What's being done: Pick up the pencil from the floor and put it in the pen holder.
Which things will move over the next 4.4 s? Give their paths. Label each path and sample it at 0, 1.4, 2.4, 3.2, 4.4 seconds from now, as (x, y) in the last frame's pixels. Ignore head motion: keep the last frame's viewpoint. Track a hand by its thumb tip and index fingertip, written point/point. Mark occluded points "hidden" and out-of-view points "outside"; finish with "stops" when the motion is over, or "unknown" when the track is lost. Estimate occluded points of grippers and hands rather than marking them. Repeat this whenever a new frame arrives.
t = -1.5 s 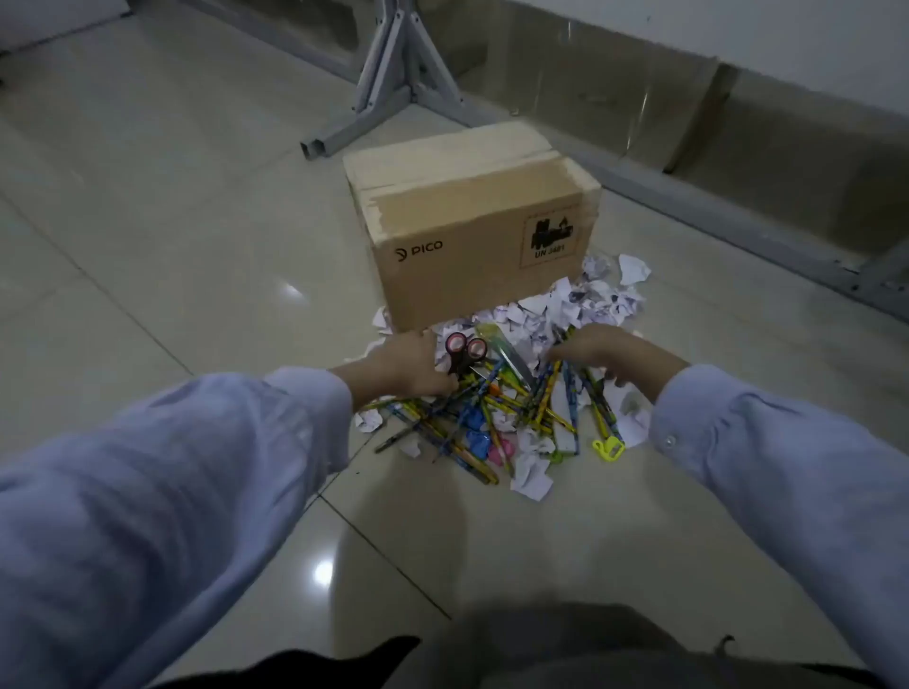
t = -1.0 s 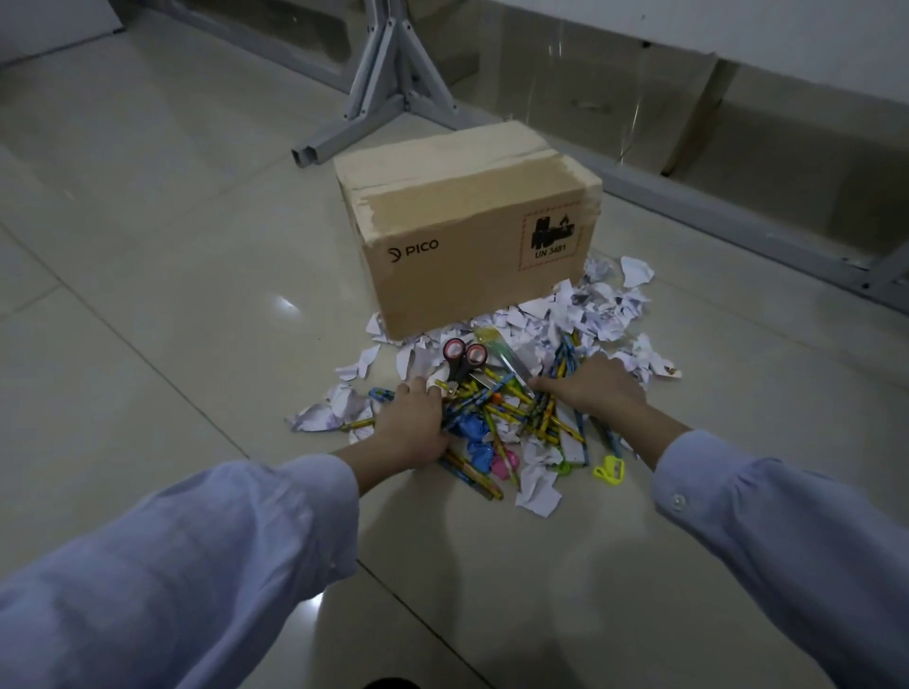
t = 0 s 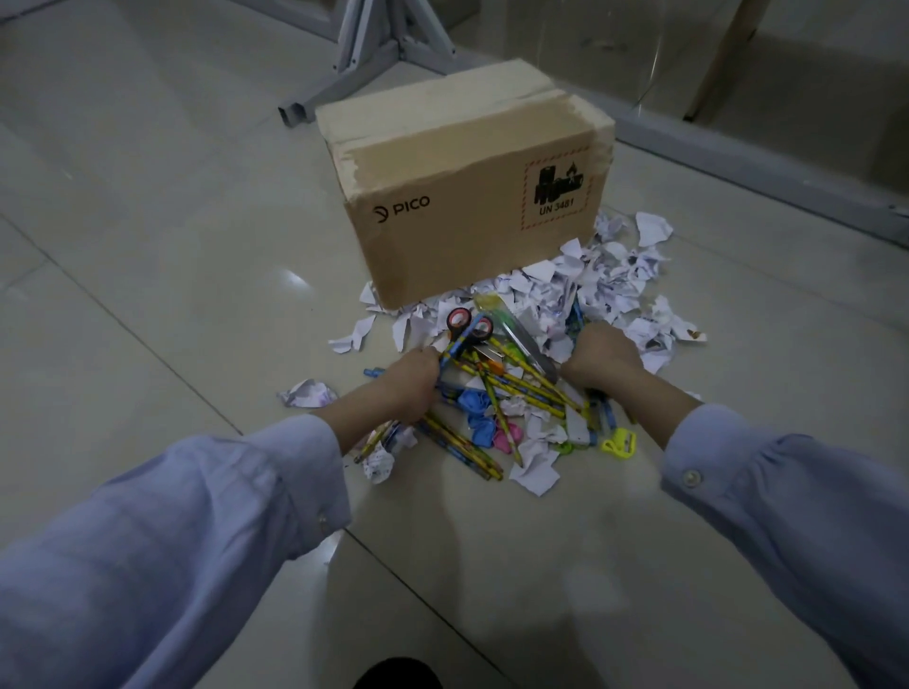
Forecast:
bunch of blue and yellow pencils: (429, 376) (394, 379) (407, 366) (414, 419) (415, 419)
bunch of yellow and blue pencils: (587, 367) (568, 356) (540, 356) (538, 366) (531, 379)
left hand: (432, 388)/(431, 377) (403, 352)/(410, 372) (436, 362)/(423, 391) (440, 456)/(453, 416) (422, 422)/(440, 408)
right hand: (567, 352)/(584, 358) (549, 345)/(544, 353) (519, 356)/(549, 370) (509, 395)/(553, 371) (507, 399)/(540, 381)

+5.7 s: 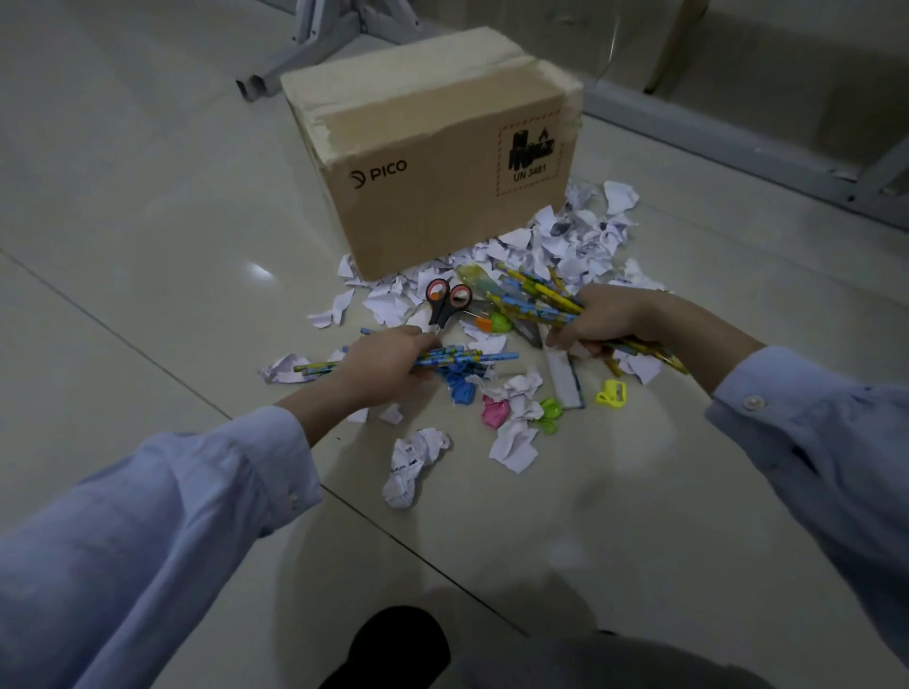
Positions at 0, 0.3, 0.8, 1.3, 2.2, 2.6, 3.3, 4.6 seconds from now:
bunch of blue and yellow pencils: (415, 359) (402, 356) (405, 358) (405, 361) (403, 368) (405, 339) (404, 313) outside
bunch of yellow and blue pencils: (582, 318) (622, 299) (608, 314) (605, 322) (604, 343) (588, 341) (638, 322) hidden
left hand: (432, 365)/(437, 343) (430, 360)/(429, 339) (425, 367)/(425, 340) (421, 378)/(420, 348) (430, 377)/(421, 348) (421, 350)/(412, 330) (434, 307)/(422, 320) outside
right hand: (556, 344)/(579, 342) (591, 310)/(590, 313) (586, 335)/(613, 331) (578, 330)/(610, 336) (573, 354)/(587, 349) (558, 364)/(592, 347) (592, 331)/(608, 349) unknown

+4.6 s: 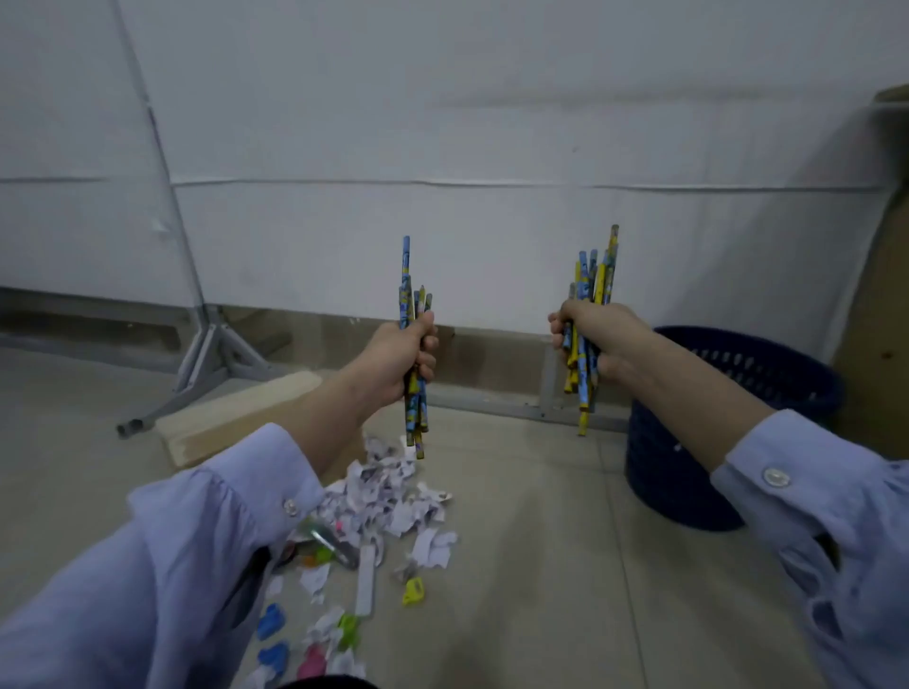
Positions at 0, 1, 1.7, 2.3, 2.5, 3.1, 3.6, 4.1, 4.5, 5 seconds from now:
bunch of blue and yellow pencils: (415, 358) outside outside outside outside outside outside stops
bunch of yellow and blue pencils: (587, 324) outside hidden hidden hidden outside outside stops
left hand: (431, 312)/(432, 332) outside outside outside outside outside outside outside outside outside
right hand: (557, 317)/(550, 321) outside unknown

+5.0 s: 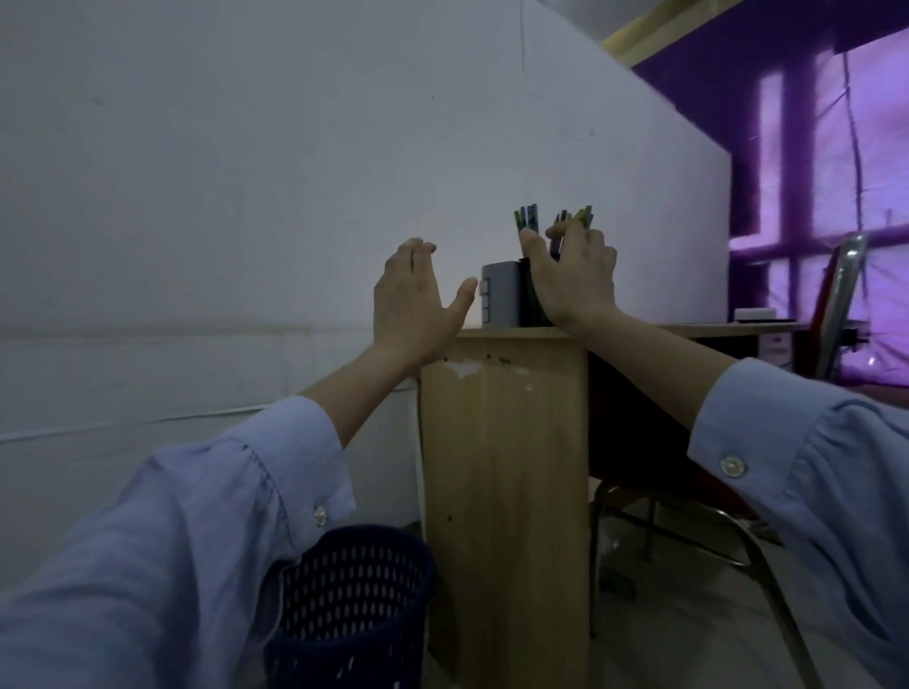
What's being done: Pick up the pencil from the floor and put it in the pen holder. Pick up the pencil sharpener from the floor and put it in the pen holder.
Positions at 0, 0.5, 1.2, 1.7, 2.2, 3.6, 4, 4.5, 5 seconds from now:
left hand: (468, 275)/(429, 243) (274, 361)/(213, 290) outside unknown
right hand: (528, 230)/(547, 234) (302, 355)/(331, 308) outside outside unknown

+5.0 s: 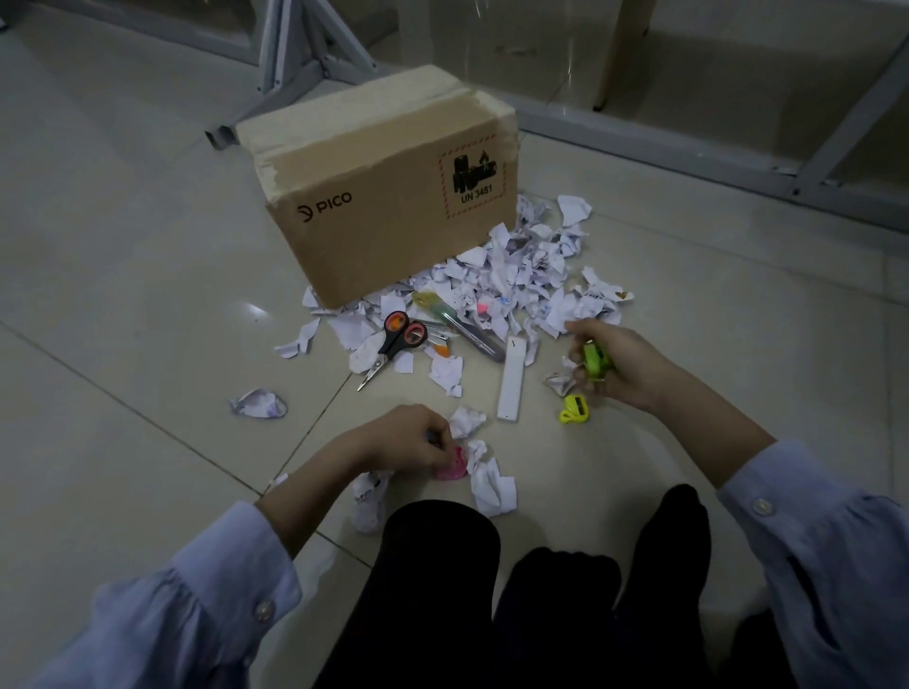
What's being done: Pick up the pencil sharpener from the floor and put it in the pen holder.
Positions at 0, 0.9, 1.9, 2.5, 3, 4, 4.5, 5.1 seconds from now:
pink pencil sharpener: (452, 465) (449, 436) (824, 175) hidden hidden hidden hidden hidden
green pencil sharpener: (592, 352) (596, 381) outside hidden hidden hidden hidden hidden
green pencil sharpener: (594, 367) hidden outside hidden hidden hidden hidden hidden
yellow pencil sharpener: (574, 409) (577, 408) outside hidden hidden hidden hidden hidden
left hand: (454, 462)/(451, 463) (456, 449)/(441, 433) (836, 217)/(868, 175) unknown
right hand: (562, 332)/(575, 349) (553, 394)/(596, 408) outside unknown

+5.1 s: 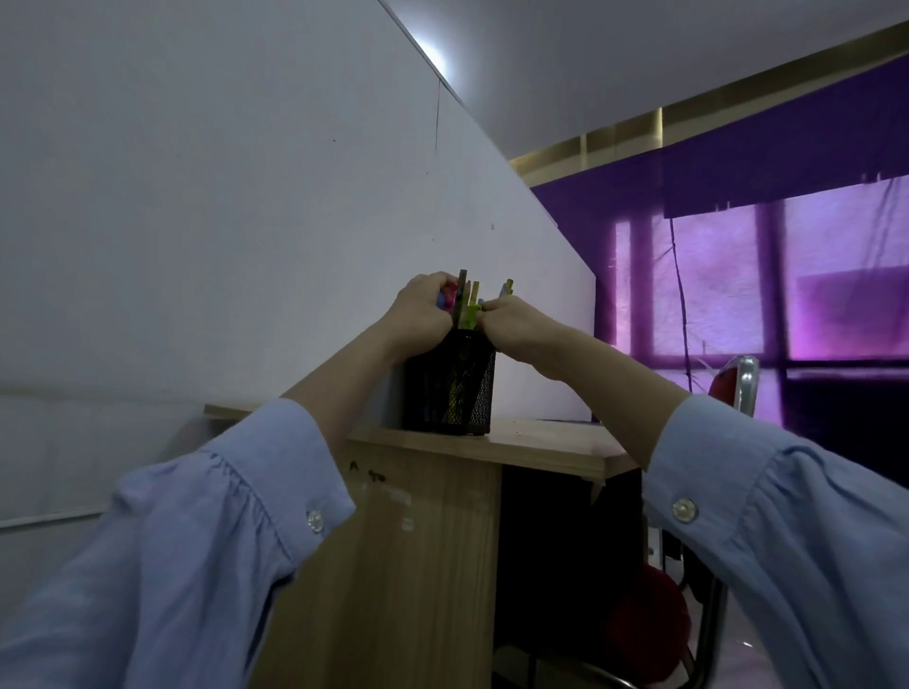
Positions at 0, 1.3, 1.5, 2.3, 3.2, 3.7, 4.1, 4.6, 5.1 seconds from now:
blue pencil sharpener: (443, 300) hidden hidden (433, 323) hidden hidden hidden hidden hidden
pink pencil sharpener: (450, 293) hidden hidden (449, 327) (448, 330) hidden hidden hidden hidden
left hand: (440, 318)/(461, 296) (442, 312)/(447, 297) (443, 315)/(432, 314) (413, 321)/(432, 310) (421, 309)/(426, 313) (429, 310)/(417, 356) (434, 312)/(429, 340) (425, 333)/(409, 305) (323, 404)/(303, 350)
right hand: (482, 322)/(469, 339) (468, 335)/(468, 356) (460, 335)/(459, 320) (450, 356)/(458, 331) (454, 356)/(468, 322) (447, 364)/(460, 332) (440, 369)/(460, 334) (441, 379)/(482, 295) (419, 426)/(434, 315)

